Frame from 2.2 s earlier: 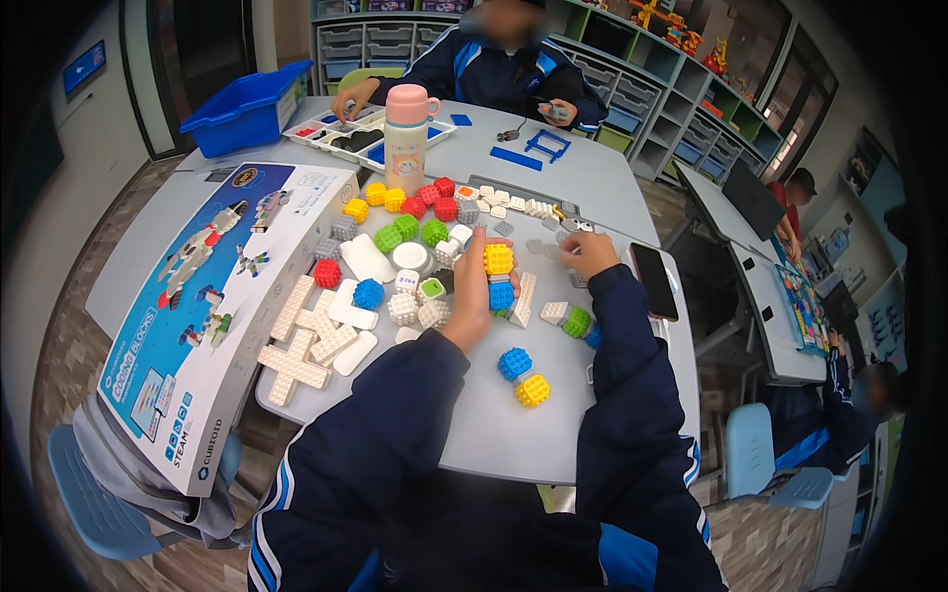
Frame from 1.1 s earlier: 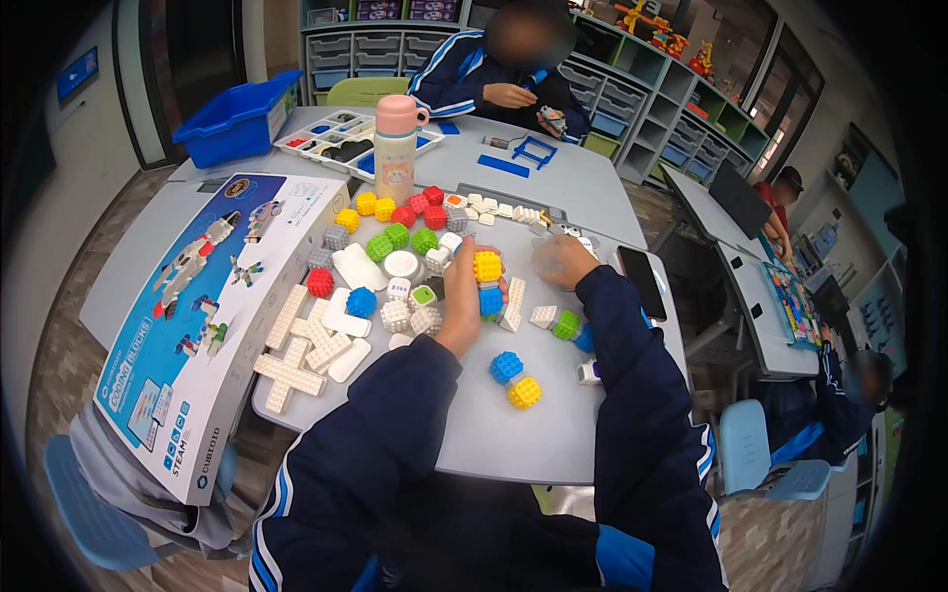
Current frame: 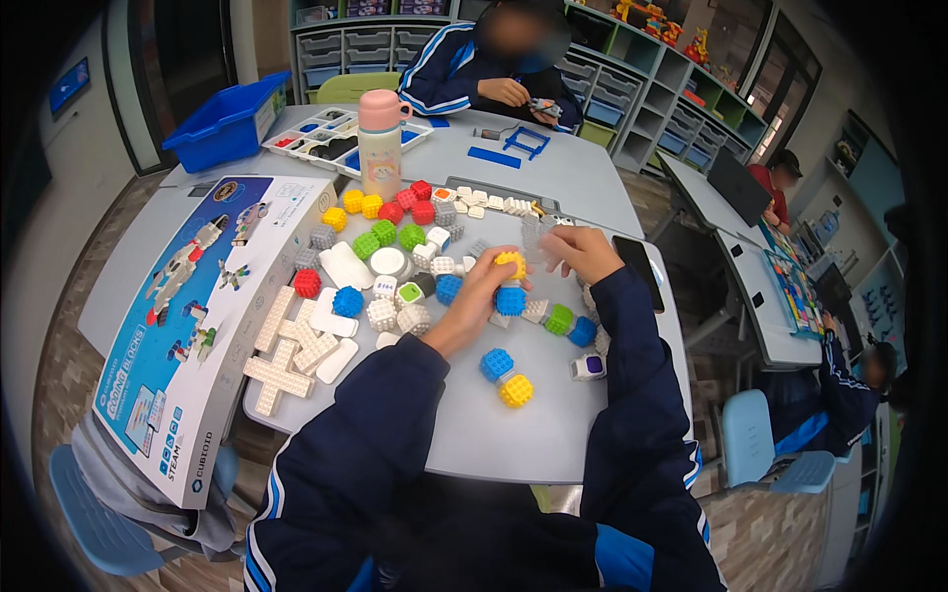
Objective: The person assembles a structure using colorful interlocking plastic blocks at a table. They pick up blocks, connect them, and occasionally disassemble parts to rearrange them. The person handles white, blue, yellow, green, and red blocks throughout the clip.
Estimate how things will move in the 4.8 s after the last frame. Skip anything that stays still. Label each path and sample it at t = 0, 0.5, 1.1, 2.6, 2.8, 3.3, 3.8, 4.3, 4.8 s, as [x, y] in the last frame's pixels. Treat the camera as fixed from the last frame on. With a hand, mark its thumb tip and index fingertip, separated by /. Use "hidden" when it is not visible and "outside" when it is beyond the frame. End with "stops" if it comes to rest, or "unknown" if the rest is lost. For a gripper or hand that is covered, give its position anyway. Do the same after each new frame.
yellow studded cube: [511, 265] [514, 257] [526, 258] [350, 225] stops
blue studded cube: [510, 300] [495, 286] [496, 270] [493, 269] [479, 277] [468, 256] [497, 248] [426, 224] [347, 274]
left hand: [513, 260]/[522, 253] [510, 254]/[509, 232] [502, 249]/[513, 262] [481, 234]/[495, 251] [473, 250]/[485, 264] [458, 229]/[470, 239] [479, 233]/[494, 230] [511, 256]/[511, 238] [521, 276]/[521, 254]
right hand: [543, 248]/[542, 252] [514, 253]/[522, 254] [524, 235]/[526, 262] [499, 263]/[515, 261] [480, 275]/[498, 267] [536, 254]/[540, 249] [509, 268]/[509, 233] [436, 239]/[428, 206] [354, 281]/[347, 256]

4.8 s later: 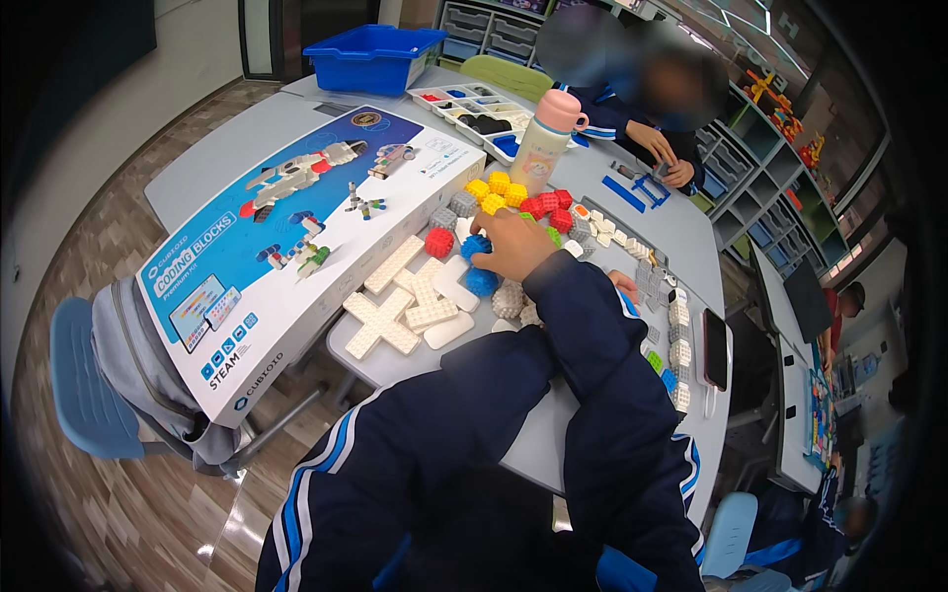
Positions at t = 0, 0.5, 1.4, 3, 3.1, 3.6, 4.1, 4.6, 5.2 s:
blue studded cube: [476, 249] [478, 256] [488, 261] [480, 253] [472, 229] [466, 217] stops
blue studded cube: [481, 280] [481, 280] [481, 280] [489, 271] [480, 248] stops
green studded cube: hidden hidden hidden hidden hidden hidden [599, 328] [627, 313] [621, 306]
blue studded cube: [571, 303] [571, 303] [571, 303] [571, 303] [571, 303] [571, 303] hidden hidden [602, 325]
white studded wedge block: hidden hidden hidden hidden hidden hidden [620, 337] [655, 314] [669, 309]
white rounded flat plate: [467, 231] [467, 231] [472, 217] [492, 236] stops
left hand: [630, 314]/[634, 294] [629, 302]/[638, 295] [627, 291]/[627, 286] [627, 307]/[629, 299] [626, 307]/[628, 299] [632, 308]/[634, 292] [624, 281]/[628, 281] [634, 292]/[623, 306] [625, 277]/[622, 316]
right hand: [481, 258]/[479, 232] [489, 264]/[495, 254] [467, 236]/[492, 223] [494, 289]/[476, 249] [483, 268]/[468, 228] [525, 277]/[518, 234] [619, 347]/[627, 331] [641, 312]/[649, 307] [680, 289]/[656, 322]

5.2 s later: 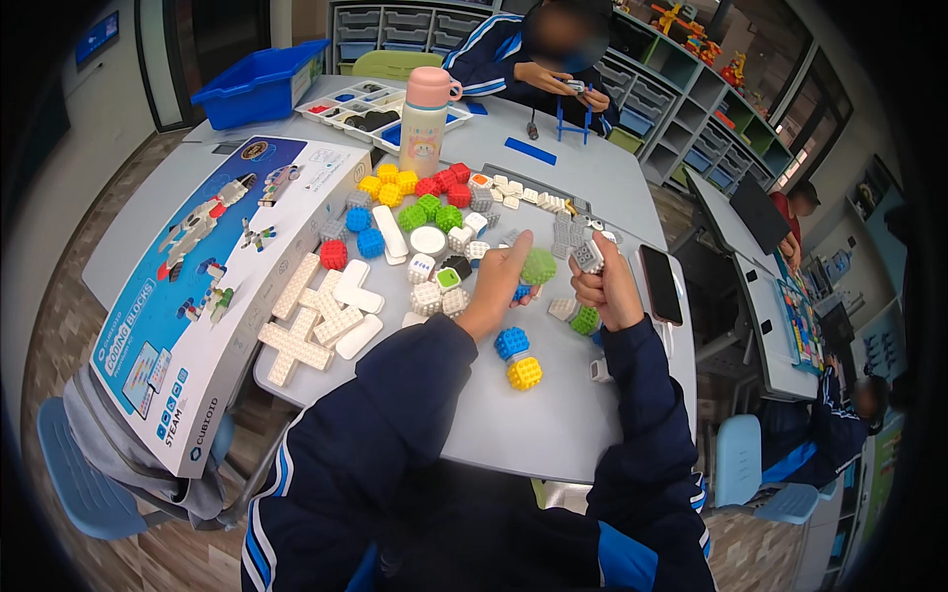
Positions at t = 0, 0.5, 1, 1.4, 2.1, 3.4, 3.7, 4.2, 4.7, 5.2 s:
green studded cube: [538, 266] [556, 300] [556, 300] [556, 300] [548, 284] [413, 183] [406, 194] stops
blue studded cube: [520, 292] [530, 309] [530, 309] [530, 309] hidden hidden hidden [525, 284] [524, 279] [524, 274]
white studded wedge block: [588, 258] [580, 260] [574, 263] [585, 281] hidden hidden hidden hidden hidden hidden
left hand: [532, 236]/[541, 277] [565, 263]/[565, 293] [555, 263]/[554, 274] [553, 265]/[550, 268] [532, 246]/[537, 271] [543, 257]/[553, 270] [537, 250]/[547, 261] [512, 235]/[524, 240] [512, 234]/[525, 270] [510, 228]/[528, 264]
right hand: [596, 234]/[578, 274] [567, 261]/[567, 279] [577, 251]/[561, 259] [575, 263]/[568, 270] [546, 284]/[551, 285] [404, 204]/[432, 180] [408, 201]/[435, 187] [521, 280]/[542, 279] [525, 279]/[534, 273] [547, 261]/[546, 271]

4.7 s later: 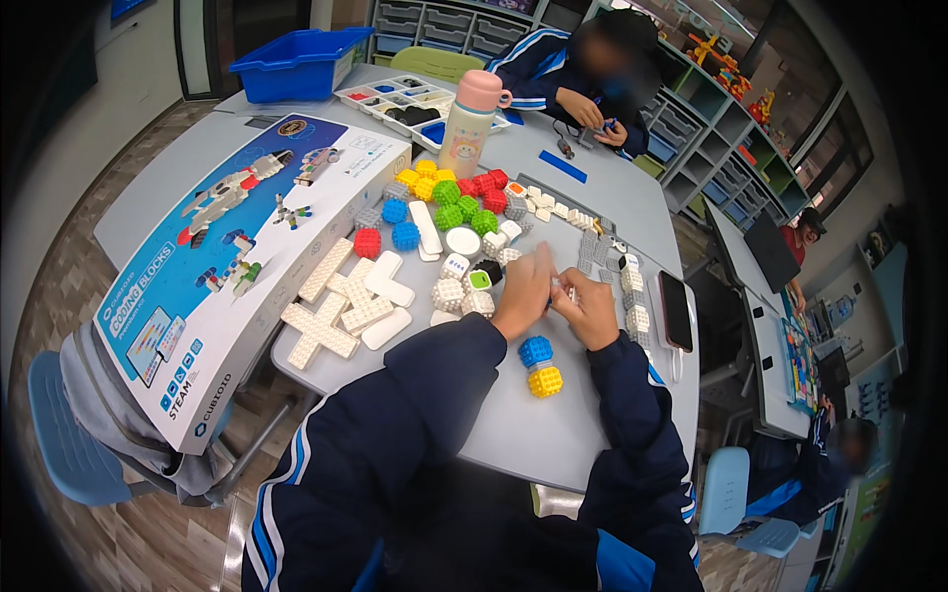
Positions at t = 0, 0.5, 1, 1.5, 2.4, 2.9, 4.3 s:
blue studded cube: [552, 291] [551, 286] [556, 301] [555, 292] [582, 254] [457, 247] [423, 277]
blue studded cube: [536, 352] [536, 352] [536, 352] [536, 352] [536, 352] [536, 352] [603, 269]
yellow studded cube: [545, 380] [545, 380] [545, 380] [545, 380] [545, 380] [545, 380] [584, 294]
left hand: [546, 245]/[553, 281] [544, 239]/[556, 277] [563, 264]/[564, 292] [559, 252]/[567, 278] [569, 262]/[578, 275] [584, 305]/[585, 301] [597, 279]/[596, 289]
right hand: [552, 290]/[560, 286] [574, 276]/[572, 286] [563, 227]/[568, 233] [597, 246]/[605, 252] [571, 266]/[585, 247] [456, 262]/[468, 232] [607, 267]/[608, 275]

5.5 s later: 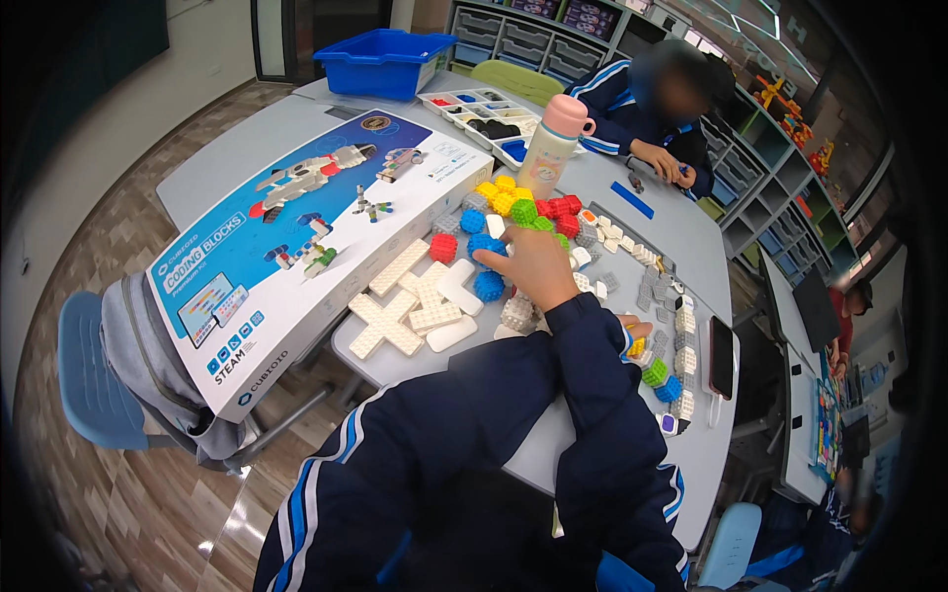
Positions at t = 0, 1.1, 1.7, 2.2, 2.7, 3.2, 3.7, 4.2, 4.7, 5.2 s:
yellow studded cube: [637, 346] [630, 308] [642, 327] [652, 342] [636, 308] [632, 312] [611, 309] [621, 319] [623, 318] [631, 329]
small white studded block: hidden [652, 321] [562, 287] [490, 338] [488, 347] stops
left hand: [633, 351]/[643, 331] [634, 297]/[634, 300] [637, 333]/[629, 314] [661, 353]/[653, 329] [642, 316]/[635, 295] [628, 291]/[635, 305] [609, 281]/[620, 306] [621, 290]/[624, 318] [616, 288]/[624, 318] [639, 307]/[634, 323]
right hand: [481, 257]/[509, 243] [654, 299]/[640, 304] [564, 295]/[569, 267] [494, 333]/[501, 317] [664, 310]/[669, 309] [635, 311]/[649, 322] [647, 295]/[636, 313] [687, 280]/[662, 275] [636, 324]/[635, 311] [694, 350]/[691, 342]

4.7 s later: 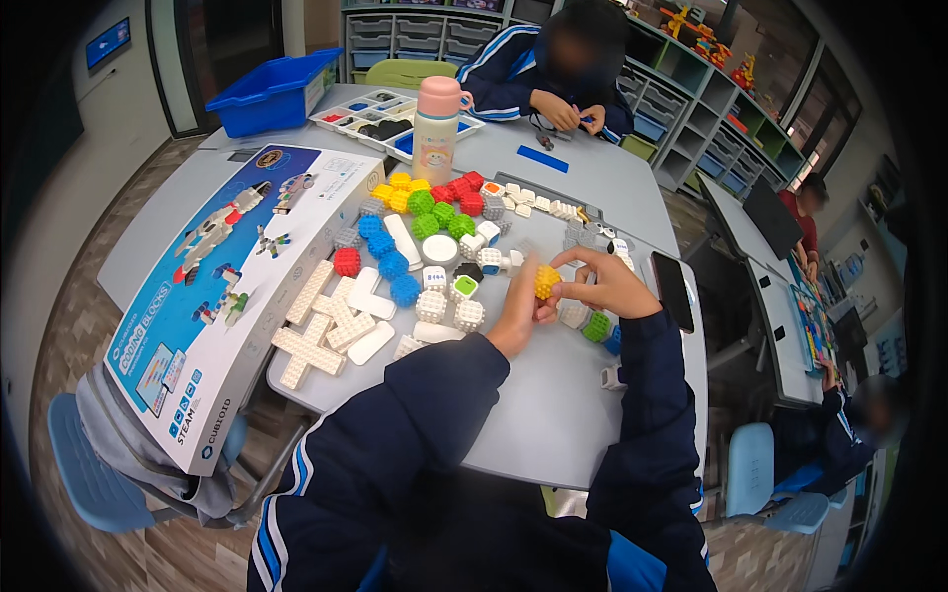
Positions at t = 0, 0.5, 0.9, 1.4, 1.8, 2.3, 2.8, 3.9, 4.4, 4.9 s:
yellow studded cube: [547, 281] [560, 289] [568, 267] [584, 286] [570, 271] [421, 171] [420, 188] stops
small white wedge block: [575, 315] [575, 315] [575, 315] [575, 315] hidden hidden hidden [584, 302] [568, 301] [554, 301]
joined green and blue cubes: [604, 333] [604, 333] [604, 333] [604, 333] [604, 333] hidden hidden [608, 321] [585, 334] [593, 342]
left hand: [533, 252]/[550, 280] [562, 265]/[562, 282] [571, 277]/[568, 251] [577, 283]/[579, 279] [578, 288]/[583, 290] [576, 301]/[563, 273] [581, 291]/[579, 288] [597, 312]/[590, 294] [588, 298]/[566, 306] [560, 276]/[558, 311]
right hand: [558, 284]/[557, 271] [630, 294]/[627, 286] [625, 286]/[611, 246] [602, 298]/[592, 262] [561, 292]/[575, 264] [410, 186]/[433, 171] [464, 234]/[467, 215] [589, 338]/[605, 315] [569, 345]/[583, 323] [573, 351]/[577, 335]

